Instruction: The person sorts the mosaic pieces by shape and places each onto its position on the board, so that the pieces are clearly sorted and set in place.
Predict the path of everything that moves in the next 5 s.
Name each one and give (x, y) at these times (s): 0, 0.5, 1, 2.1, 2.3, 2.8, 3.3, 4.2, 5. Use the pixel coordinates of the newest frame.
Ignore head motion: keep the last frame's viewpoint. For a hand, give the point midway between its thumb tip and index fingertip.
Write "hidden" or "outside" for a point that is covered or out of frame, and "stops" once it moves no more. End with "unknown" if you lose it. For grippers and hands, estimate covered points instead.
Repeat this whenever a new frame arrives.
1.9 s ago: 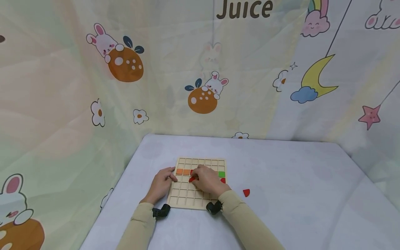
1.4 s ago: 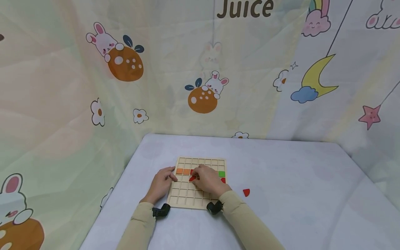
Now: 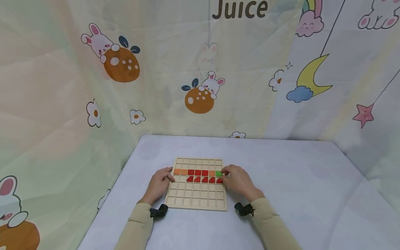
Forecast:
red quarter-circle mosaic piece: (244, 192) (244, 192) (244, 192) (242, 190) (240, 188) (235, 187) (233, 186) (232, 184) (229, 182)
right hand: (222, 177) (234, 177) (243, 185) (250, 192) (247, 190) (240, 188) (234, 190) (235, 186) (234, 183)

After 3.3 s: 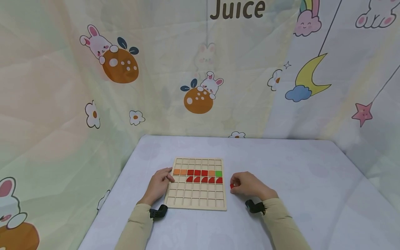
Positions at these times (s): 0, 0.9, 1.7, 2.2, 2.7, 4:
red quarter-circle mosaic piece: (233, 186) (231, 184) (229, 181) (226, 179) (222, 179) (202, 177)
right hand: (233, 190) (235, 186) (233, 183) (231, 182) (227, 180) (205, 179)

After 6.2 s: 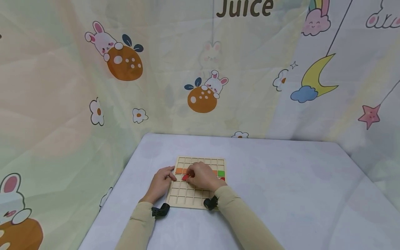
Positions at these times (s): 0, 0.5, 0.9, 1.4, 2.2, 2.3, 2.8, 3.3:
right hand: (187, 179) (188, 178) (187, 179) (187, 179) (200, 173) (205, 172) (231, 171) (249, 173)

